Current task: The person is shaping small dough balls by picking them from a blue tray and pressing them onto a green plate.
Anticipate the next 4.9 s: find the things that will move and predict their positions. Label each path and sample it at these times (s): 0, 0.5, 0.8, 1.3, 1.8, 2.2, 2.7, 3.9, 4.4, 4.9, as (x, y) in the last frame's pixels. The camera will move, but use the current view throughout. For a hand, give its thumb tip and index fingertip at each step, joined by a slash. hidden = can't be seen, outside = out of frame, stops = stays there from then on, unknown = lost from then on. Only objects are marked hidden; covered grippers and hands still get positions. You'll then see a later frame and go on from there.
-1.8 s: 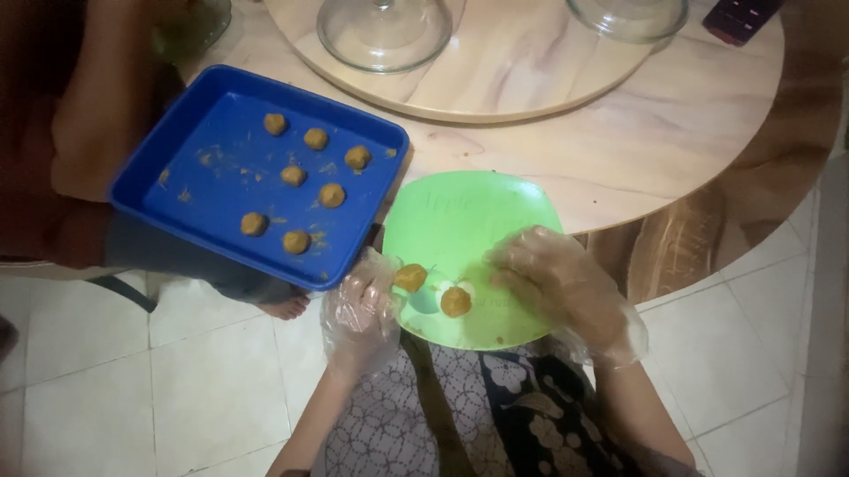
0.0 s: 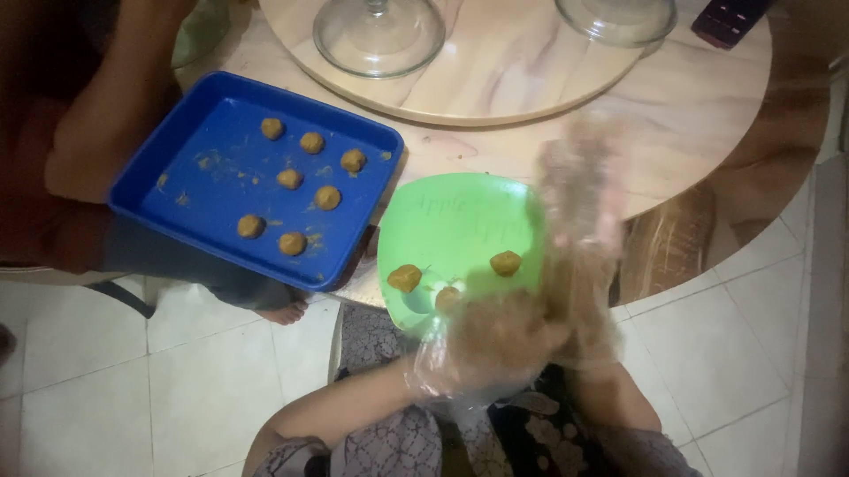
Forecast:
left hand: (544, 322)/(541, 328) (578, 298)/(592, 295) (582, 338)/(608, 337) (469, 345)/(459, 306) (449, 353)/(432, 318) (446, 344)/(433, 317) stops
right hand: (601, 145)/(579, 140) (531, 211)/(568, 170) (478, 221)/(505, 160) (490, 279)/(480, 264) (487, 274)/(475, 262) (510, 252)/(501, 244) (495, 280)/(483, 259) (503, 276)/(506, 270) (508, 251)/(500, 256) (508, 264)/(498, 240)

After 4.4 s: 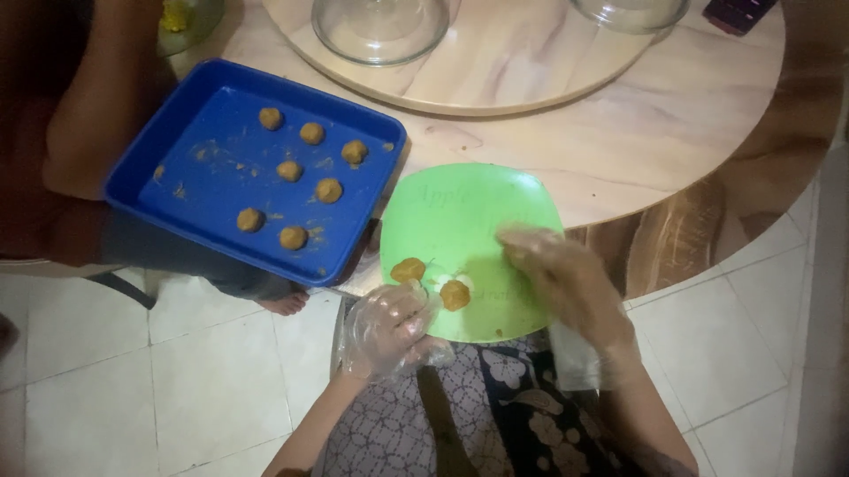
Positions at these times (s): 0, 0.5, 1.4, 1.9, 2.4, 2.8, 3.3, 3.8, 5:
right hand: (512, 244)/(503, 249) (512, 258)/(502, 233) (504, 261)/(491, 253) (502, 254)/(484, 241) (508, 262)/(501, 254) (502, 249)/(490, 232) (502, 253)/(487, 242) (503, 246)/(514, 252) (507, 249)/(515, 246)

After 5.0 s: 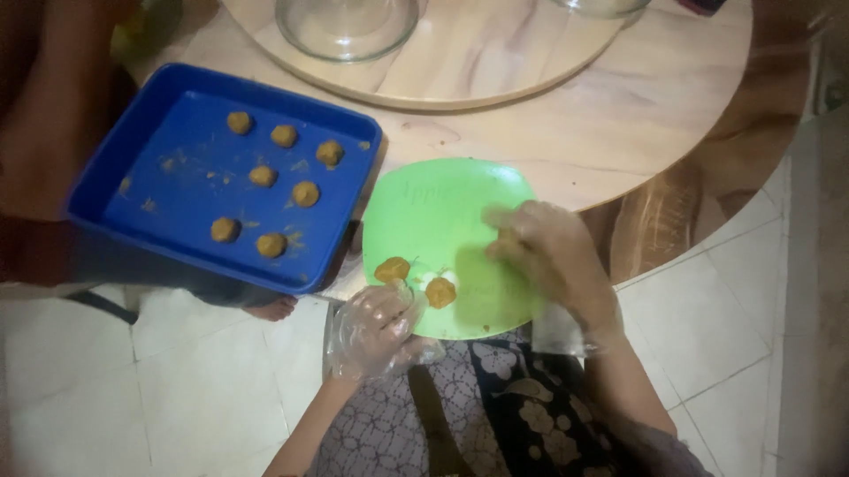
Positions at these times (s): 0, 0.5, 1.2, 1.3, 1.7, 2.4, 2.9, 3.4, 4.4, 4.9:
right hand: (489, 244)/(497, 240) (485, 252)/(493, 245) (473, 255)/(468, 232) (471, 256)/(466, 233) (479, 260)/(467, 244) (489, 238)/(479, 227) (485, 245)/(489, 247) (473, 249)/(471, 248) (492, 255)/(487, 245) (485, 259)/(478, 245)

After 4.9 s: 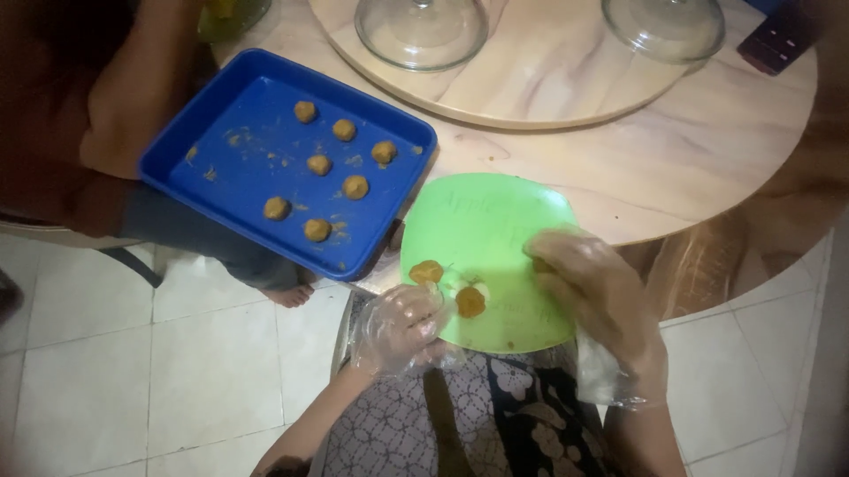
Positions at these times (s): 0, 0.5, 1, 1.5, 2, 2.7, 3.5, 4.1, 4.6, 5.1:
right hand: (527, 272)/(520, 257) (532, 273)/(531, 259) (538, 244)/(520, 236) (546, 250)/(533, 242) (514, 258)/(504, 243) (531, 254)/(525, 244) (507, 258)/(510, 248) (511, 258)/(513, 247) (524, 254)/(515, 244) (521, 257)/(517, 248)

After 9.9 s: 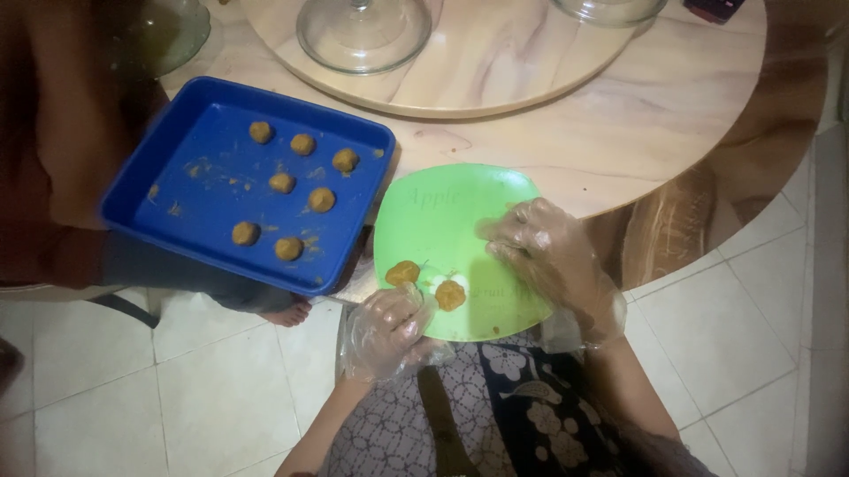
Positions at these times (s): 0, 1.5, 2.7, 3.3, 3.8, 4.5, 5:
right hand: (490, 249)/(496, 243) (488, 250)/(497, 242) (490, 246)/(497, 240) (491, 245)/(498, 237) (510, 261)/(505, 233) (488, 264)/(478, 237) (483, 258)/(480, 235)

